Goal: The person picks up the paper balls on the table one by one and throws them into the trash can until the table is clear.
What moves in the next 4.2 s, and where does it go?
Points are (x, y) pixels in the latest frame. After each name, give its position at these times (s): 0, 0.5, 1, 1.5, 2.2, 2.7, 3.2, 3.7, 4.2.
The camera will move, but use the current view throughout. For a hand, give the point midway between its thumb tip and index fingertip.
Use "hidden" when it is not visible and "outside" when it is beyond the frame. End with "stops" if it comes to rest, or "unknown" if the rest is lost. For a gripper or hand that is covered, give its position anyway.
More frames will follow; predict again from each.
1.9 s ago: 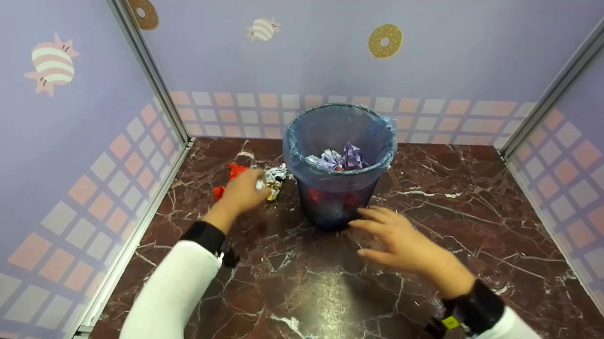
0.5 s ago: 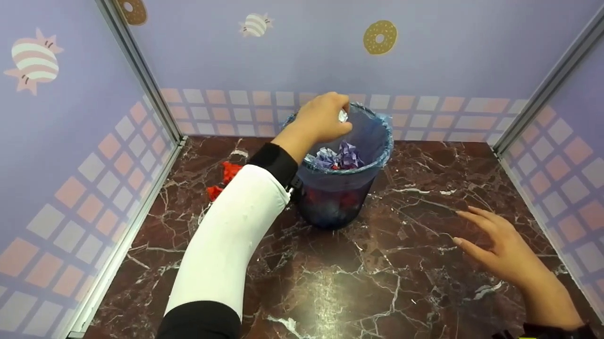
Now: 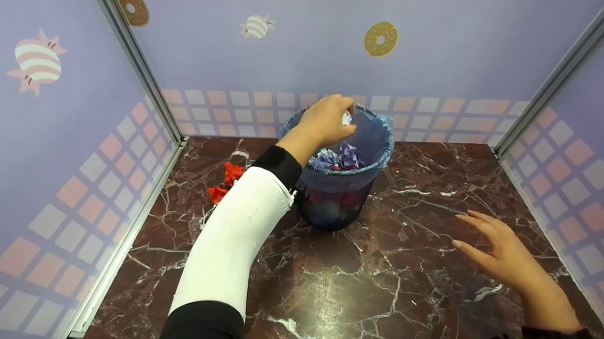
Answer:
white crumpled paper ball: (346, 118) (330, 154) stops
left hand: (351, 117) (334, 101) (266, 109) (231, 162) (226, 199) (216, 209) (213, 210) (207, 212) (206, 181)
right hand: (452, 227) (444, 223) (407, 220) (366, 237) (351, 252) (351, 255) (351, 255) (352, 255) (370, 245)

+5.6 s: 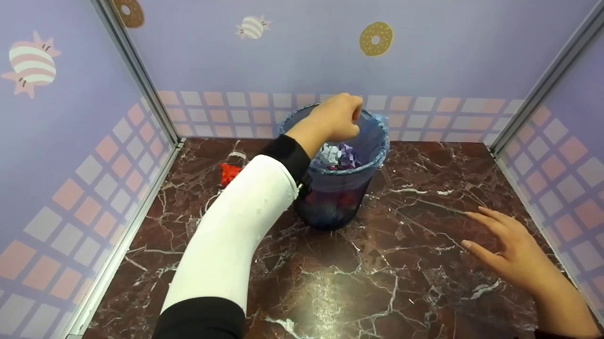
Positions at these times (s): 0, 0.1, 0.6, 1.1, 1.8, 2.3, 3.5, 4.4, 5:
white crumpled paper ball: (237, 194) (237, 194) (237, 194) (237, 194) (237, 194) (243, 194) hidden hidden (231, 159)
left hand: (347, 120) (353, 119) (365, 110) (312, 90) (238, 149) (244, 190) (239, 201) (237, 198) (233, 161)
right hand: (460, 225) (459, 226) (455, 228) (448, 224) (394, 229) (353, 254) (343, 263) (355, 259) (401, 244)

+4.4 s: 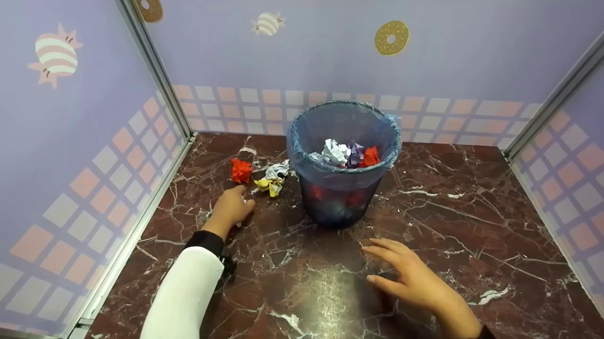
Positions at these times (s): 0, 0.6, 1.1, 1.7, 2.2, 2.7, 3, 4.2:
white crumpled paper ball: hidden (243, 154) (283, 97) (361, 119) (373, 120) (351, 161) stops
left hand: (247, 193) (245, 156) (287, 101) (358, 120) (379, 118) unknown
right hand: (363, 258) (410, 245) (450, 232) (470, 231) (468, 235) (456, 230) (438, 224) (347, 261)

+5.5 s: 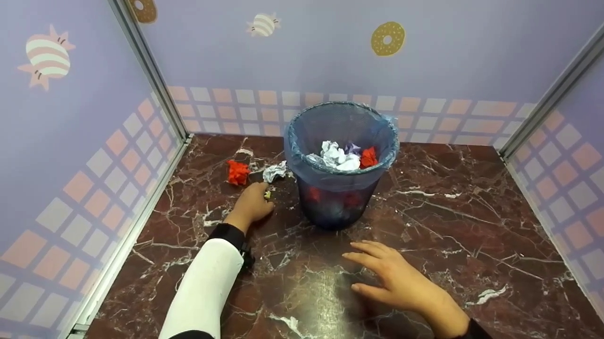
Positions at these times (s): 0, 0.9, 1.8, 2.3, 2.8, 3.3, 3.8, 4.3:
yellow crumpled paper ball: (268, 194) (263, 195) (239, 119) (314, 92) (368, 111) (376, 109) (376, 105) (340, 141)
left hand: (268, 194) (264, 197) (242, 128) (307, 100) (357, 115) (366, 116) (368, 111) (376, 92)
right hand: (345, 267) (349, 265) (406, 248) (430, 246) (433, 247) (435, 249) (434, 252) (430, 252)

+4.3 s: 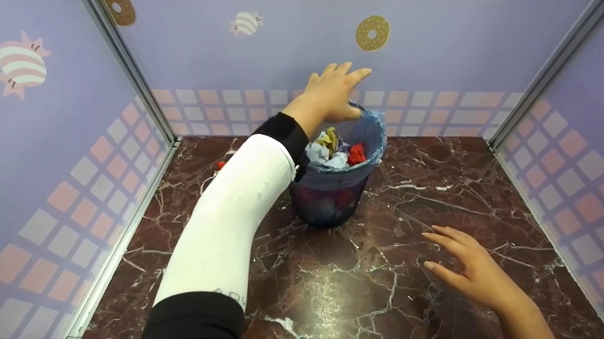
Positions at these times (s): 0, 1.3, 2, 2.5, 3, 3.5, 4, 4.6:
red crumpled paper ball: (221, 165) (221, 165) (222, 170) (224, 186) (222, 194) hidden hidden hidden
left hand: (361, 88) (236, 154) (231, 183) (227, 187) (222, 197) (211, 192) (207, 151) (272, 88)
right hand: (421, 246) (351, 250) (338, 264) (336, 265) (337, 265) (347, 263) (380, 247) (438, 217)

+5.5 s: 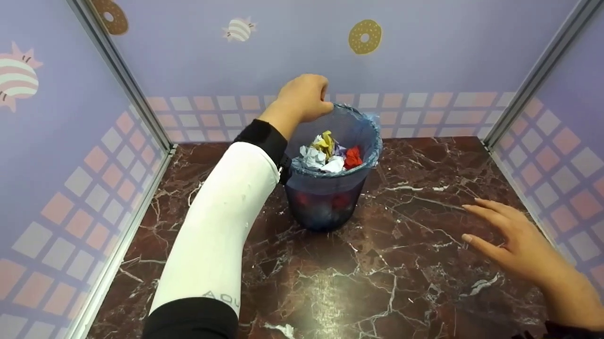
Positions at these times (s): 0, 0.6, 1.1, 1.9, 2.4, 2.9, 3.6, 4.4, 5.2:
white crumpled paper ball: (262, 177) (262, 177) (262, 177) (262, 177) (271, 176) (265, 183) (252, 167) (234, 144) hidden
left hand: (319, 100) (329, 91) (289, 76) (257, 144) (274, 166) (268, 175) (253, 188) (235, 147) (312, 94)
right hand: (460, 219) (459, 223) (446, 215) (365, 235) (349, 261) (350, 261) (347, 261) (380, 225) (435, 212)

